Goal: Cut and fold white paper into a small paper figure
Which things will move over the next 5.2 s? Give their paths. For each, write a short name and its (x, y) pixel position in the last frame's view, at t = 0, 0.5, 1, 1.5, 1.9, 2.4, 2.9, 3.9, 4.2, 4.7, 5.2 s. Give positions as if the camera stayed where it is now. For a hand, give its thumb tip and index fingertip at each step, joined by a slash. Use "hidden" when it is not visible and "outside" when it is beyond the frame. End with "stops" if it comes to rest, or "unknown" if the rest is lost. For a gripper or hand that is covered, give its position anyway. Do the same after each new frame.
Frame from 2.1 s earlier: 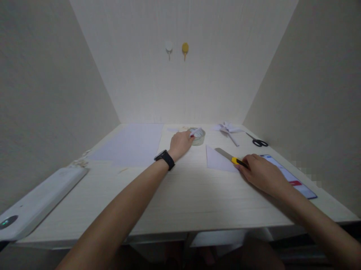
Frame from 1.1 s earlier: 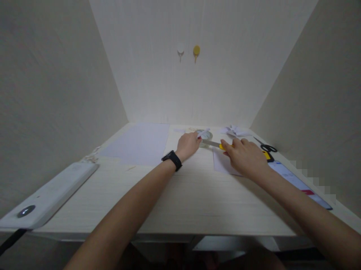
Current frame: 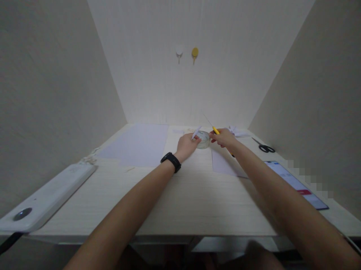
yellow utility knife: (218, 134) (219, 138) (236, 150) (233, 153) (240, 165) stops
thin rolled white paper tube: (196, 133) (181, 131) (188, 132) (186, 148) (188, 148) (190, 147) (200, 160) (201, 162) (201, 162) (201, 165) (202, 165)
left hand: (199, 139)/(198, 140) (191, 133)/(190, 134) (198, 136)/(196, 138) (200, 156)/(199, 159) (202, 157)/(199, 158) (204, 161)/(201, 158) (200, 170)/(198, 166) (199, 162)/(200, 169) stops
right hand: (209, 135)/(208, 137) (208, 136)/(210, 136) (234, 147)/(234, 147) (233, 149)/(231, 149) (202, 156)/(203, 158) (205, 156)/(207, 158) (195, 161)/(202, 140) (205, 163)/(206, 166) (205, 164)/(205, 166) (203, 166)/(204, 165) (205, 167)/(205, 160)

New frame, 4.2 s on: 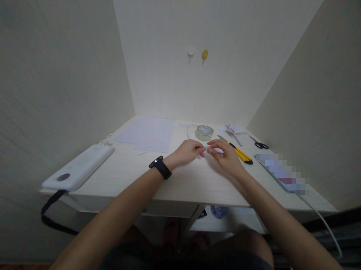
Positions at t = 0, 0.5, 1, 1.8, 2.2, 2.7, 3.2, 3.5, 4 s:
left hand: (204, 150)/(204, 156) (204, 150)/(205, 157) (204, 150)/(205, 156) (205, 148)/(204, 155) (204, 149)/(204, 154) (204, 152)/(203, 153) (203, 151)/(207, 149) (201, 151)/(204, 147) (208, 148)/(207, 150)

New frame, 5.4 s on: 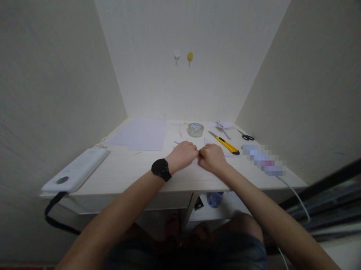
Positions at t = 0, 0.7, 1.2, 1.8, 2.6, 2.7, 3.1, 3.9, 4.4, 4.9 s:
yellow utility knife: (225, 143) (225, 143) (225, 143) (225, 143) (225, 143) (225, 143) (225, 143) (225, 141) (218, 142) (221, 136)
thin rolled white paper tube: (196, 151) (198, 152) (196, 156) (196, 157) (197, 155) (197, 155) (195, 153) (192, 160) (186, 159) (186, 159)
left hand: (194, 155)/(193, 156) (194, 153)/(194, 156) (197, 156)/(196, 157) (193, 159)/(196, 162) (197, 154)/(196, 157) (198, 155)/(196, 158) (196, 151)/(194, 156) (194, 159)/(195, 159) (191, 131)/(192, 130) (199, 145)/(196, 145)
right hand: (201, 156)/(202, 158) (201, 156)/(201, 158) (199, 159)/(198, 161) (198, 160)/(198, 161) (201, 160)/(200, 160) (200, 161)/(201, 161) (207, 149)/(208, 155) (228, 143)/(234, 144) (227, 147)/(227, 140) (231, 137)/(229, 128)

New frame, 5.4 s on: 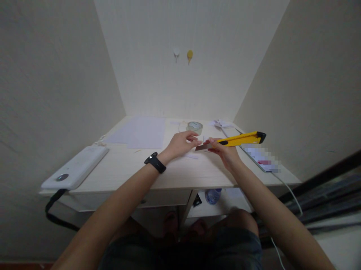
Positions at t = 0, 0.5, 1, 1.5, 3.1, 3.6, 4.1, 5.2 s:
yellow utility knife: (232, 141) (234, 144) (233, 148) (236, 151) (232, 152) (232, 151) (233, 153) (232, 154)
thin rolled white paper tube: (189, 157) (194, 156) (197, 157) (195, 159) (191, 163) hidden hidden (188, 160)
left hand: (200, 142)/(198, 137) (195, 154)/(195, 157) (194, 154)/(195, 155) (190, 159)/(195, 162) (188, 162)/(194, 166) unknown
right hand: (210, 139)/(209, 142) (222, 136)/(221, 140) (221, 140)/(220, 143) (214, 154)/(216, 149) (206, 157)/(207, 156) (206, 157)/(206, 156) (204, 158)/(206, 158) (204, 158)/(205, 160)

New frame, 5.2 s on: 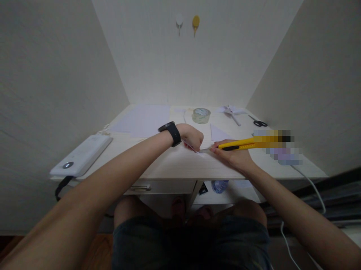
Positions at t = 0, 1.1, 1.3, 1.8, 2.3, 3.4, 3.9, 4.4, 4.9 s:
yellow utility knife: (245, 143) (245, 146) (245, 146) (247, 149) (249, 152) (251, 158) (253, 153) (250, 161) (260, 154)
right hand: (211, 147)/(212, 149) (212, 150)/(212, 153) (211, 150)/(212, 152) (212, 150)/(212, 152) (212, 149)/(213, 153) (212, 155)/(210, 156) (213, 148)/(213, 152) (211, 153)/(209, 155) (220, 145)/(221, 145)

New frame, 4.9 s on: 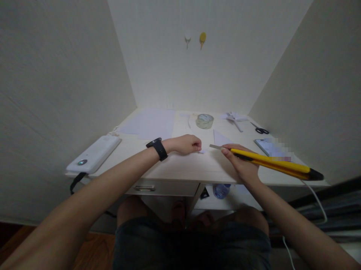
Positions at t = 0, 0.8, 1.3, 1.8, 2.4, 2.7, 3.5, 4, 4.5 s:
yellow utility knife: (259, 159) (258, 152) (255, 147) (242, 150) (256, 140) (242, 137) (240, 136) (243, 134) (243, 134)
thin rolled white paper tube: (197, 151) (193, 146) (177, 148) (177, 148) (177, 148) (177, 148) (177, 148) (177, 148) hidden
triangular white paper piece: (221, 139) (221, 139) (221, 139) (221, 139) (227, 142) (223, 146) (218, 152) (216, 156) (213, 150)
left hand: (197, 150)/(197, 153) (194, 143)/(198, 145) (213, 143)/(210, 147) (204, 152)/(202, 154) (222, 145)/(221, 138) (218, 152)/(211, 150) (213, 164)/(208, 164) (211, 164)/(210, 160) (202, 145)/(199, 150)
right hand: (222, 149)/(222, 150) (224, 146)/(226, 147) (223, 147)/(224, 148) (251, 155)/(249, 142) (257, 150)/(258, 146) (239, 140)/(242, 140) (236, 137)/(239, 137) (222, 158)/(223, 153) (227, 142)/(226, 146)

